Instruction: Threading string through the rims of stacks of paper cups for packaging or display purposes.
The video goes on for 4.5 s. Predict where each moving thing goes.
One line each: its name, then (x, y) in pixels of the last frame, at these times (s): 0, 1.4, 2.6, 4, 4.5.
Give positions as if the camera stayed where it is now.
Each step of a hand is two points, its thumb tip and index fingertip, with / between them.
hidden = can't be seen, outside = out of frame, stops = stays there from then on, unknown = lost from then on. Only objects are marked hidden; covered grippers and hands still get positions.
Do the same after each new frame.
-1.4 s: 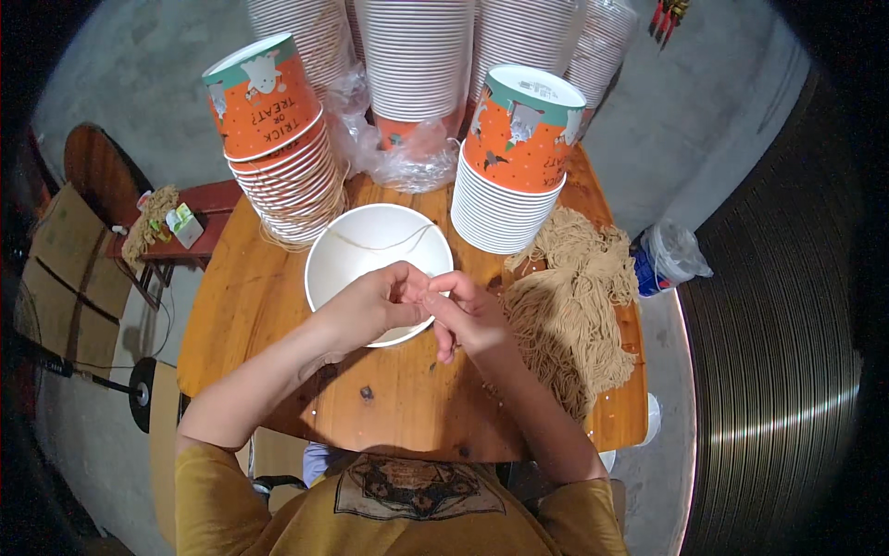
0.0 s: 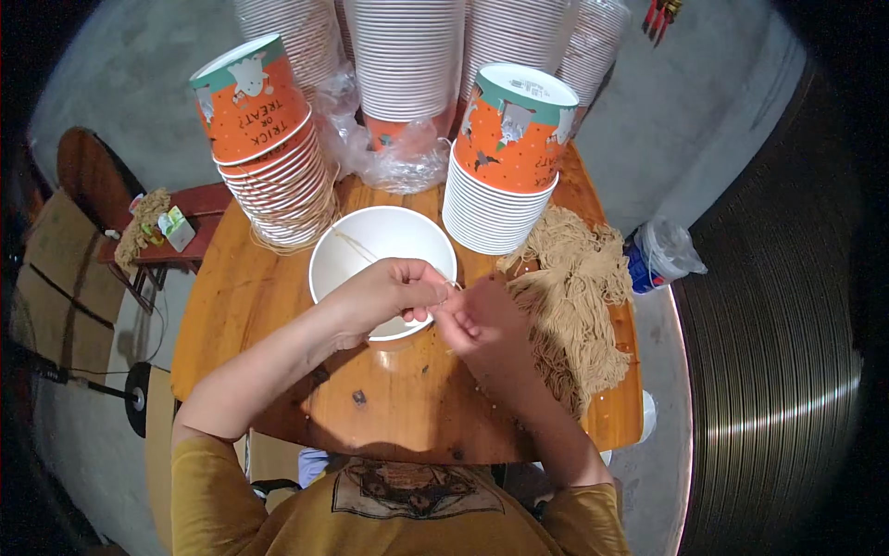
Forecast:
piece of tan string: (364, 252) (441, 291) (444, 293) (439, 286) (442, 281)
left hand: (445, 292)/(450, 300) (429, 300)/(432, 293) (430, 300)/(437, 276) (435, 302)/(432, 272) (430, 312)/(437, 275)
right hand: (440, 317)/(453, 313) (439, 300)/(451, 301) (450, 300)/(457, 302) (452, 312)/(457, 302) (454, 303)/(449, 310)

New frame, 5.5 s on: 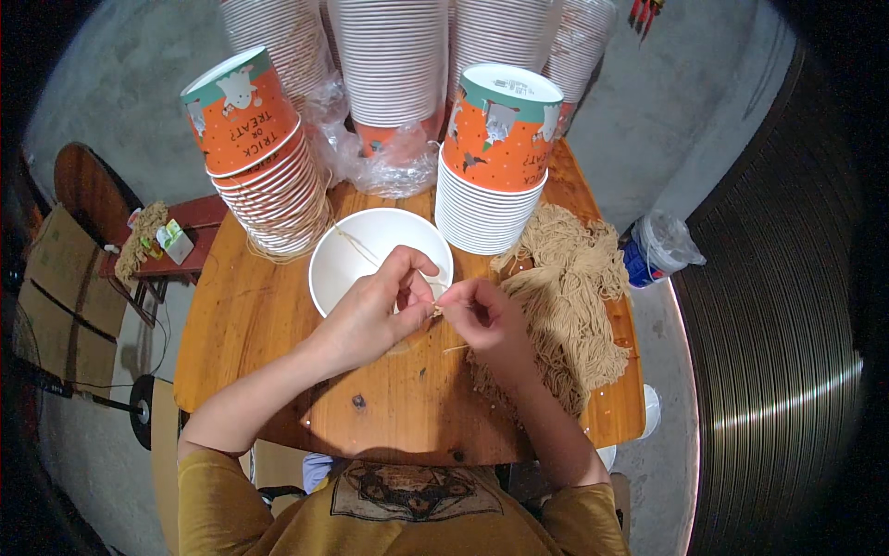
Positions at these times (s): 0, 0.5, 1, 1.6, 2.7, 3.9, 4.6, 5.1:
orange Halloween paper cup: (379, 264) (384, 264) (384, 263) (384, 267) (389, 278) (212, 69) (237, 110) (237, 110)
orange Halloween paper cup: (501, 129) (501, 129) (501, 129) (501, 129) (501, 129) (501, 129) (487, 132) (496, 94)
piece of tan string: (435, 285) (432, 283) (432, 282) (417, 273) (402, 258) hidden hidden hidden
left hand: (426, 306)/(427, 274) (424, 313)/(428, 283) (422, 308)/(419, 303) (404, 301)/(399, 293) (401, 339)/(393, 341) (155, 284)/(168, 271) (258, 302)/(271, 296) (345, 290)/(358, 287)
right hand: (446, 306)/(449, 307) (447, 305)/(453, 303) (445, 316)/(455, 298) (460, 336)/(465, 324) (420, 271)/(420, 263) (286, 65)/(292, 82) (466, 90)/(486, 73) (510, 43)/(525, 30)

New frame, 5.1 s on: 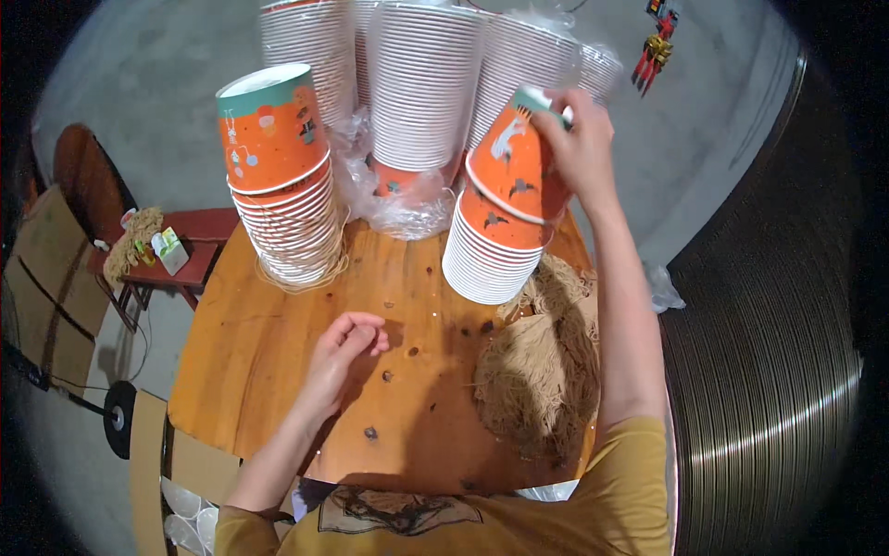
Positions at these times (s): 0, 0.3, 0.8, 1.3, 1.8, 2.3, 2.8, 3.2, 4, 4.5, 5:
orange Halloween paper cup: (524, 156) (576, 106) (379, 317) (368, 308) (373, 309) (373, 309) (373, 309) (373, 309) (376, 305) (365, 313) (366, 314)
piece of tan string: hidden hidden hidden (410, 399) (415, 407) (395, 400) (399, 405) (408, 396) (422, 372) (415, 335) (415, 338)
left hand: (369, 327)/(381, 324) (439, 284)/(421, 223) (370, 337)/(370, 321) (385, 368)/(399, 347) (391, 402)/(384, 396) (381, 386)/(384, 404) (395, 406)/(391, 420) (394, 413)/(397, 403) (398, 377)/(396, 360) (385, 348)/(401, 322) (389, 353)/(404, 326)
right hand: (545, 111)/(558, 99) (659, 113)/(670, 117) (480, 373)/(482, 368) (427, 405)/(431, 400) (395, 409)/(401, 400) (406, 402)/(411, 397) (404, 407)/(410, 400) (409, 403)/(412, 403) (425, 376)/(430, 377) (419, 345)/(432, 340) (419, 345)/(427, 343)

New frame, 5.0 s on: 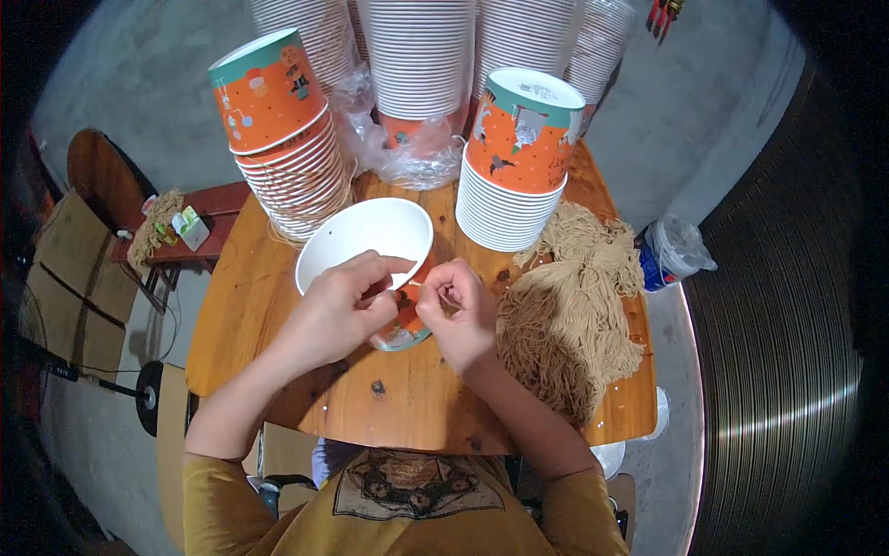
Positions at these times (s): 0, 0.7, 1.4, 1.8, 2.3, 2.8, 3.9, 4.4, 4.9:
orange Halloween paper cup: (368, 263) (370, 264) (371, 256) (346, 284) (352, 289) (358, 282) (364, 282) (370, 273) (381, 267)
piece of tan string: (418, 285) (435, 302) (415, 265) (400, 294) (407, 300) (430, 280) (444, 306) (422, 301) (425, 299)
left hand: (386, 298)/(404, 271) (418, 296)/(418, 298) (411, 281)/(411, 261) (408, 298)/(405, 280) (419, 305)/(420, 304) (424, 292)/(425, 296) (423, 307)/(423, 289) (418, 307)/(423, 279) (422, 309)/(423, 296)
right hand: (423, 292)/(430, 290) (431, 304)/(436, 300) (417, 277)/(418, 279) (406, 277)/(402, 279) (389, 264)/(377, 264) (444, 272)/(436, 266) (463, 274)/(453, 265) (433, 301)/(434, 298) (429, 302)/(435, 298)

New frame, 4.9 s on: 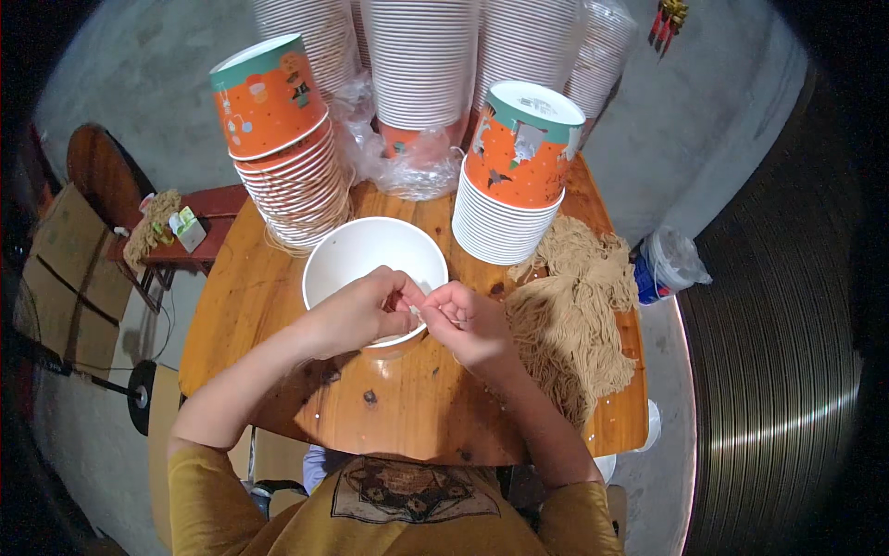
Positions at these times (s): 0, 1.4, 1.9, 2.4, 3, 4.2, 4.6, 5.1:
left hand: (415, 322)/(416, 309) (410, 312)/(403, 304) (410, 311)/(408, 301) (406, 309)/(413, 296) (415, 308)/(406, 303) (418, 305)/(412, 275) stops
right hand: (422, 315)/(428, 311) (427, 314)/(431, 310) (424, 312)/(427, 309) (424, 308)/(431, 304) (425, 313)/(433, 305) (443, 309)/(441, 298) (439, 313)/(437, 299) (435, 313)/(442, 310)

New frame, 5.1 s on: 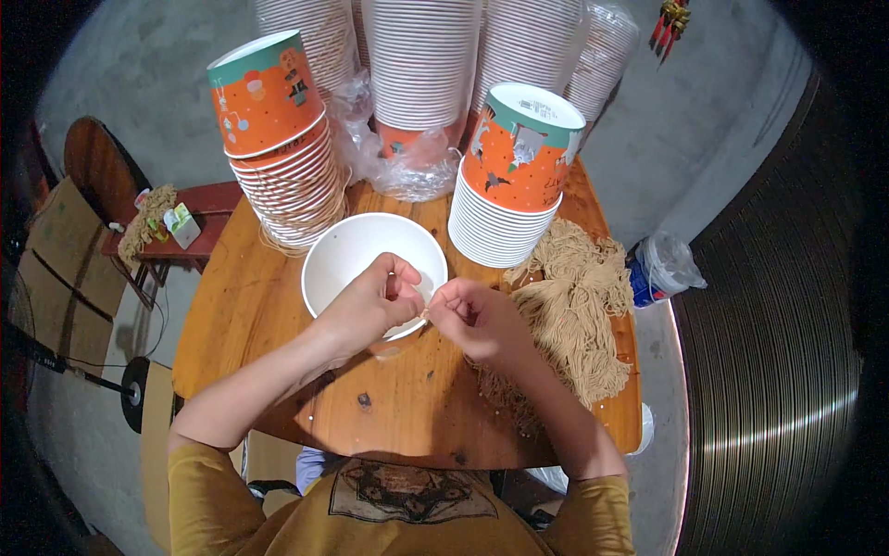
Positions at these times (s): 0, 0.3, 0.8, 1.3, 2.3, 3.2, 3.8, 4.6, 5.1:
orange Halloween paper cup: (374, 274) (375, 274) (375, 273) (374, 273) (378, 274) (388, 262) (389, 260) (391, 259) (397, 261)
piece of tan string: (424, 311) (426, 312) (428, 311) (426, 312) (425, 315) (431, 310) (443, 322) (434, 302) (420, 304)
left hand: (419, 307)/(413, 283) (422, 307)/(416, 286) (418, 306)/(415, 284) (420, 309)/(416, 285) (418, 313)/(421, 273) (422, 308)/(419, 277) (424, 308)/(421, 284) (420, 310)/(424, 291) (397, 295)/(392, 290)
right hand: (432, 317)/(439, 313) (430, 317)/(438, 314) (445, 324)/(447, 310) (441, 325)/(442, 319) (446, 317)/(441, 309) (436, 310)/(441, 332) (443, 312)/(451, 333) (443, 308)/(447, 306) (438, 311)/(441, 304)

